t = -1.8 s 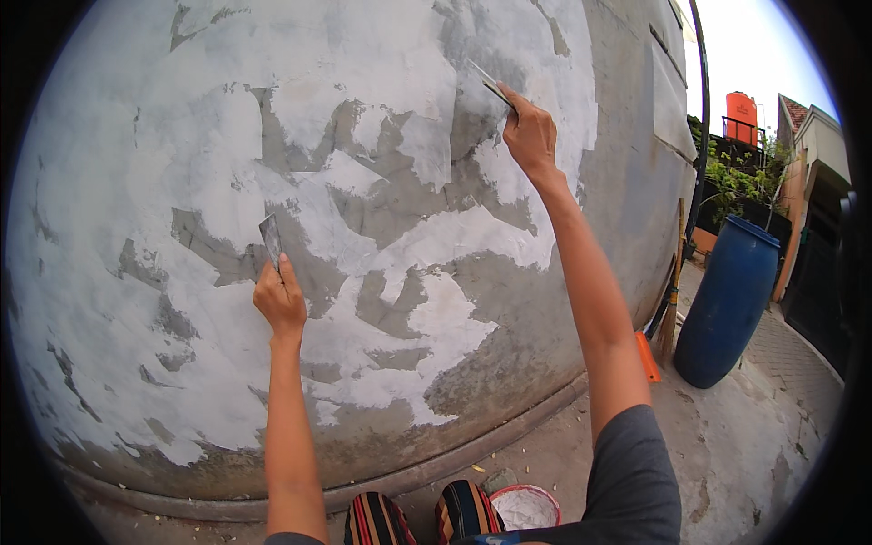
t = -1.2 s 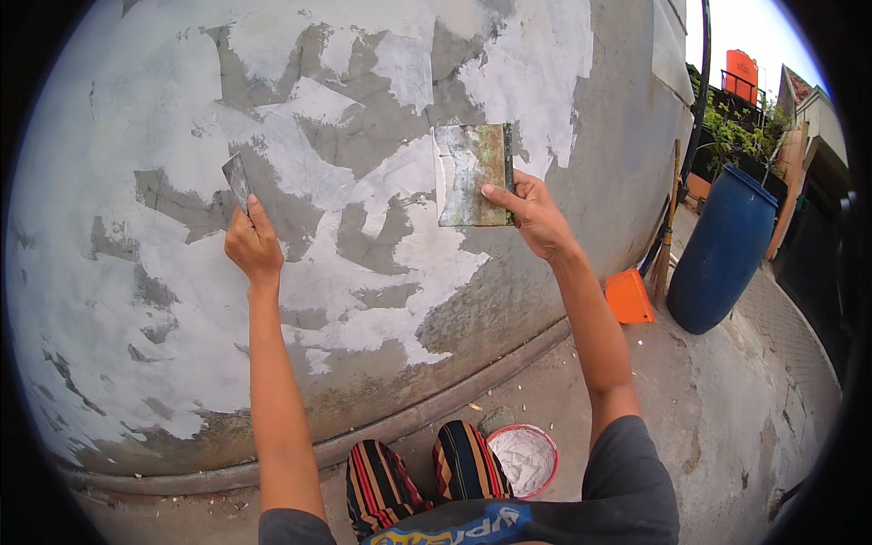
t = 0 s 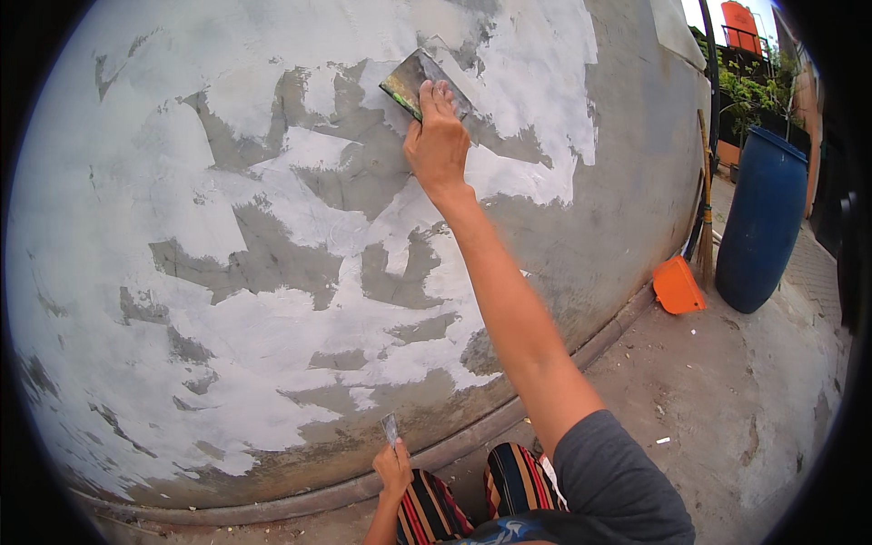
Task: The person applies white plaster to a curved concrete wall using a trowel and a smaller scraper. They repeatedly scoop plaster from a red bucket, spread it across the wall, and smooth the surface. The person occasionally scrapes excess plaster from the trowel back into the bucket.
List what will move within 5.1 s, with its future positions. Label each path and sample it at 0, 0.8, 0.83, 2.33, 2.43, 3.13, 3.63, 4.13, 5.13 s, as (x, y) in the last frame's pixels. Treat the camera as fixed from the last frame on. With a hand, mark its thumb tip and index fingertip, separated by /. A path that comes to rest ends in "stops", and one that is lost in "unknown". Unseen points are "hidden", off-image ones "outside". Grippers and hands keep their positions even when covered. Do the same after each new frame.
wide rectangular metal trowel: (424, 89) (467, 55) (460, 59) (442, 90) (441, 136) (466, 92) (445, 111) (450, 152) (520, 408)
small wooden-handled scraper: (391, 435) (447, 481) (447, 480) (431, 475) (430, 476) (425, 474) (418, 477) (422, 475) (466, 446)
left hand: (397, 439)/(403, 452) (451, 483)/(458, 496) (452, 483)/(458, 496) (434, 482)/(443, 494) (435, 482)/(442, 493) (426, 481)/(434, 492) (421, 484)/(429, 495) (425, 483)/(433, 494) (471, 456)/(465, 440)
right hand: (424, 118)/(430, 82) (483, 74)/(472, 58) (477, 85)/(465, 64) (478, 102)/(446, 84) (487, 133)/(454, 117) (486, 130)/(474, 108) (471, 137)/(456, 108) (477, 170)/(459, 138) (528, 411)/(522, 408)

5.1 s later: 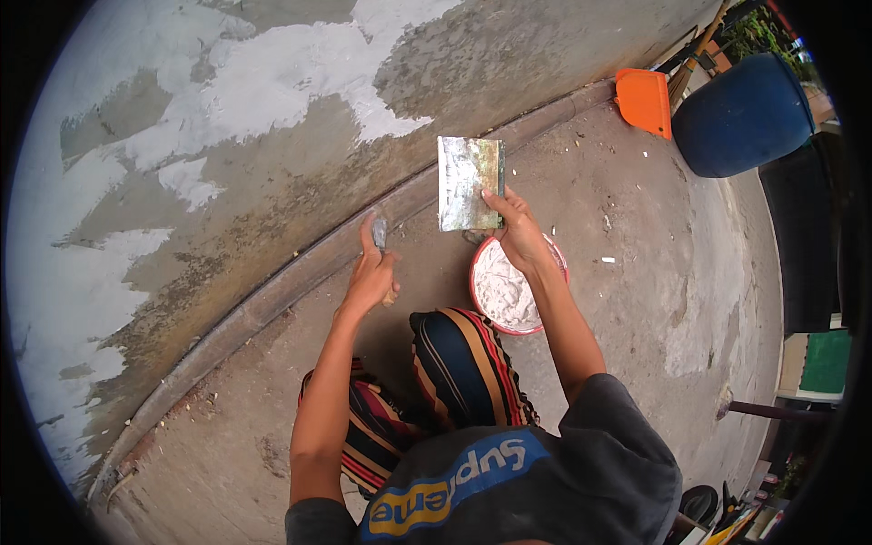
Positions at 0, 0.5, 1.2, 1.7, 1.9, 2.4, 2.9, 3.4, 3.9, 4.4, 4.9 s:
wide rectangular metal trowel: (470, 183) (439, 204) (464, 211) (458, 224) (453, 202) (418, 200) (417, 202) (416, 204) (418, 204) (416, 210) (411, 209)
small wooden-handled scraper: (380, 240) (427, 236) (506, 250) (525, 197) (528, 192) (502, 217) (495, 215) (490, 219) (491, 216) (468, 216) (500, 164)
left hand: (389, 257)/(377, 229) (459, 243)/(449, 225) (448, 213)/(455, 211) (456, 218)/(467, 208) (455, 224)/(466, 208) (425, 217)/(425, 202) (424, 218)/(423, 203) (426, 221)/(422, 205) (428, 219)/(426, 208) (428, 232)/(421, 214) (420, 227)/(406, 213)
right hand: (485, 190)/(472, 183) (447, 232)/(444, 226) (509, 225)/(497, 224) (506, 212)/(509, 222) (497, 208)/(500, 219) (516, 236)/(517, 227) (508, 233)/(512, 226) (502, 236)/(507, 228) (503, 236)/(509, 227) (479, 233)/(485, 222) (501, 195)/(500, 186)

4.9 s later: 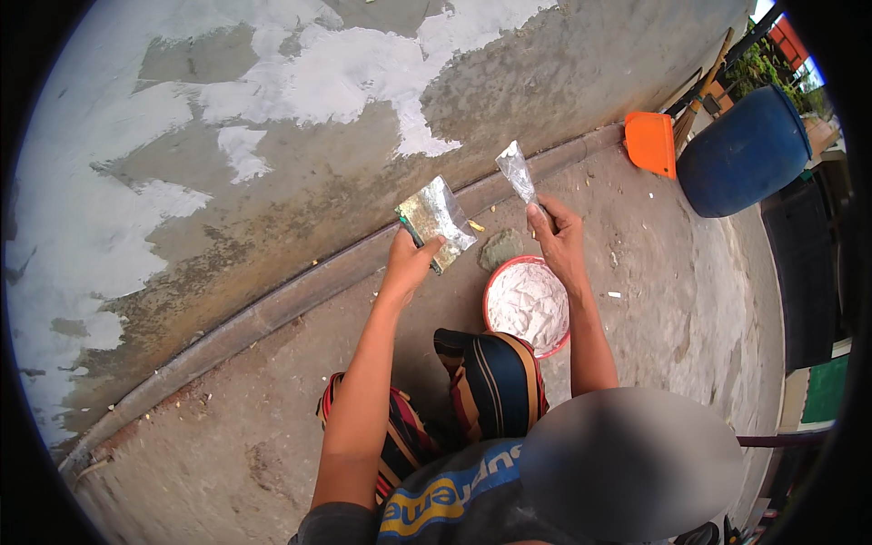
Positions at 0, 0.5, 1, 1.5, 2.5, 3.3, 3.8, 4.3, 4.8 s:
wide rectangular metal trowel: (436, 223) (453, 227) (463, 212) (439, 208) (469, 235) (460, 226) (449, 219) (455, 217) (459, 230)
small wooden-handled scraper: (523, 183) (537, 199) (532, 210) (510, 227) (495, 205) (518, 200) (499, 216) (503, 209) (485, 217)
left hand: (445, 240)/(430, 228) (434, 229)/(456, 232) (459, 250)/(461, 245) (450, 225)/(451, 225) (468, 257)/(450, 266) (462, 245)/(449, 261) (453, 244)/(440, 261) (449, 243)/(444, 247) (461, 247)/(453, 262)
right hand: (524, 210)/(522, 204) (504, 234)/(507, 208) (499, 226)/(503, 235) (524, 244)/(523, 247) (513, 223)/(514, 224) (524, 226)/(525, 221) (511, 236)/(513, 231) (513, 231)/(512, 231) (497, 238)/(499, 227)

